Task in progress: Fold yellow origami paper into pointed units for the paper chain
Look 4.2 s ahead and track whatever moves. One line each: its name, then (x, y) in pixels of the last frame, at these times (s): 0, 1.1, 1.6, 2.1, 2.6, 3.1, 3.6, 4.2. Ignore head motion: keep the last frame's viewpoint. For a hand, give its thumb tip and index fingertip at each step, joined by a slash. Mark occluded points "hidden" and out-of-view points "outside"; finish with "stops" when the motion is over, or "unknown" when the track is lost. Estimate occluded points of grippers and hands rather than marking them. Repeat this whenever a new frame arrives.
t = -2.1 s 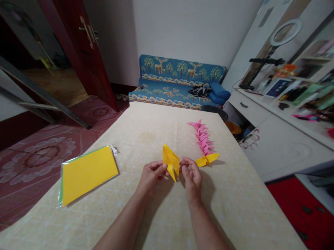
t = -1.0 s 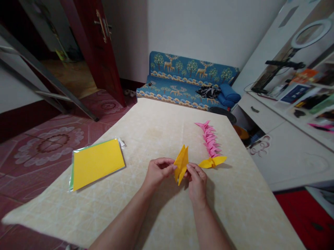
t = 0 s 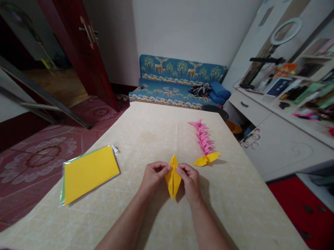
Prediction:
folded yellow origami paper: (174, 176) (170, 185) (170, 186) (165, 185) (172, 167) (173, 166) (172, 173) (172, 173)
left hand: (172, 168)/(171, 168) (168, 167)/(168, 168) (168, 164)/(168, 167) (164, 161)/(163, 170) (161, 158)/(159, 159) (159, 160)/(157, 159) (161, 172)/(166, 163) (162, 201)/(160, 175)
right hand: (178, 168)/(177, 171) (169, 175)/(169, 178) (170, 176)/(169, 179) (166, 178)/(167, 183) (182, 165)/(180, 165) (180, 169)/(181, 163) (183, 172)/(183, 158) (173, 196)/(185, 173)

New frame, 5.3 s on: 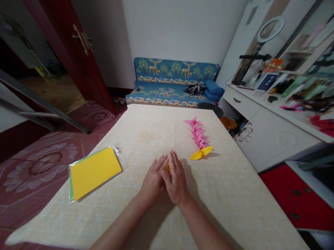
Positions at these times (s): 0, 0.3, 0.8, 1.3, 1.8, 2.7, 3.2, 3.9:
folded yellow origami paper: (168, 168) (167, 168) (167, 168) (166, 167) (168, 167) (167, 174) (170, 186) (169, 178)
left hand: (164, 175)/(170, 160) (159, 186)/(156, 167) (156, 182)/(148, 166) (162, 177)/(163, 160) (163, 185)/(162, 167) (162, 178)/(161, 169) (165, 176)/(167, 181) (158, 173)/(160, 168)
right hand: (165, 172)/(172, 154) (170, 180)/(174, 163) (171, 177)/(179, 160) (166, 176)/(168, 160) (179, 175)/(177, 163) (178, 174)/(175, 176) (169, 175)/(171, 182) (178, 177)/(177, 170)

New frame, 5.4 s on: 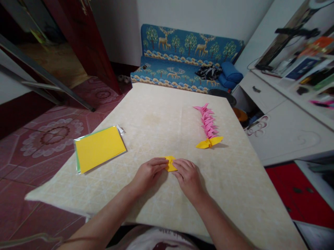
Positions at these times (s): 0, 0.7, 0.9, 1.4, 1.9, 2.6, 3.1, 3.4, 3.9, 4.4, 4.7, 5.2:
folded yellow origami paper: (171, 164) (171, 163) (170, 163) (170, 163) (170, 163) (170, 163) (171, 164) (173, 164) (171, 167) (170, 166) (168, 170) (170, 172)
left hand: (164, 169)/(171, 166) (166, 169)/(169, 166) (165, 167)/(169, 166) (166, 166)/(169, 166) (165, 166)/(168, 167) (164, 165)/(167, 165) (166, 165)/(168, 165) (164, 165)/(168, 165) (161, 159)/(164, 153) (169, 159)/(167, 148) (171, 166)/(174, 159) (169, 170)/(174, 173)
right hand: (174, 171)/(171, 164) (174, 167)/(171, 169) (174, 168)/(171, 169) (176, 167)/(174, 169) (176, 166)/(174, 169) (176, 165)/(175, 168) (178, 167)/(178, 167) (186, 169)/(184, 163) (174, 165)/(175, 166) (169, 170)/(171, 171) (180, 175)/(178, 171) (175, 178)/(171, 177)

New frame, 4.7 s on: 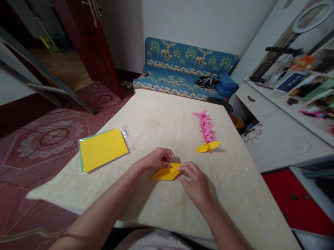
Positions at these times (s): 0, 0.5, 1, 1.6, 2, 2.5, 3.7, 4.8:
left hand: (172, 167)/(174, 161) (170, 171)/(174, 175) (166, 179)/(172, 176) (166, 176)/(169, 177) (165, 176)/(169, 177) (166, 177)/(169, 178) (163, 174)/(172, 173) (167, 167)/(169, 162)
right hand: (180, 176)/(178, 173) (176, 179)/(171, 178) (174, 179)/(171, 178) (176, 175)/(174, 177) (176, 174)/(174, 177) (176, 175)/(174, 178) (176, 173)/(171, 172) (178, 176)/(178, 172)

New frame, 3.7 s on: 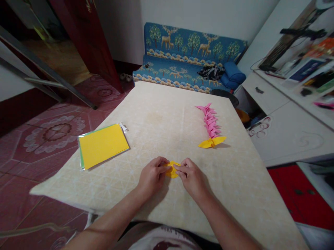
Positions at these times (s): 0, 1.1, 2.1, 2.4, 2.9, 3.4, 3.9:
folded yellow origami paper: (173, 169) (174, 169) (178, 165) (179, 157) (177, 157) (175, 165) (174, 167)
left hand: (165, 171)/(174, 170) (169, 164)/(171, 159) (177, 168)/(181, 163) (172, 158)/(177, 157) (177, 164)/(175, 158) (173, 166)/(176, 166) (170, 175)/(174, 174)
right hand: (178, 170)/(174, 168) (181, 172)/(180, 169) (182, 166)/(177, 163) (181, 161)/(177, 158) (181, 155)/(178, 155) (180, 169)/(176, 171) (178, 176)/(175, 175)

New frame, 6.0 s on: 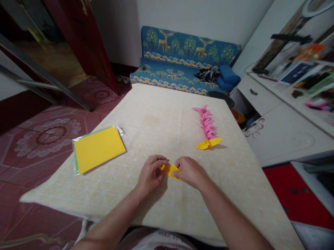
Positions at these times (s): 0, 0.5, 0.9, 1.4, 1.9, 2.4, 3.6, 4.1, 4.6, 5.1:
folded yellow origami paper: (170, 171) (173, 166) (165, 178) (167, 182) (167, 180) (167, 179) (167, 180) (166, 179) (171, 167) (173, 158)
left hand: (164, 169)/(169, 163) (169, 163)/(164, 156) (168, 173)/(172, 169) (164, 178)/(170, 179) (163, 187)/(168, 184) (162, 185)/(166, 185) (162, 184)/(169, 175) (164, 181)/(169, 182) (157, 167)/(155, 155) (175, 158)/(175, 155)
right hand: (175, 173)/(178, 173) (171, 167)/(170, 166) (181, 179)/(179, 175) (171, 187)/(168, 184) (171, 186)/(168, 186) (174, 181)/(172, 185) (172, 180)/(167, 173) (169, 174)/(169, 175) (173, 166)/(174, 167) (177, 157)/(176, 159)

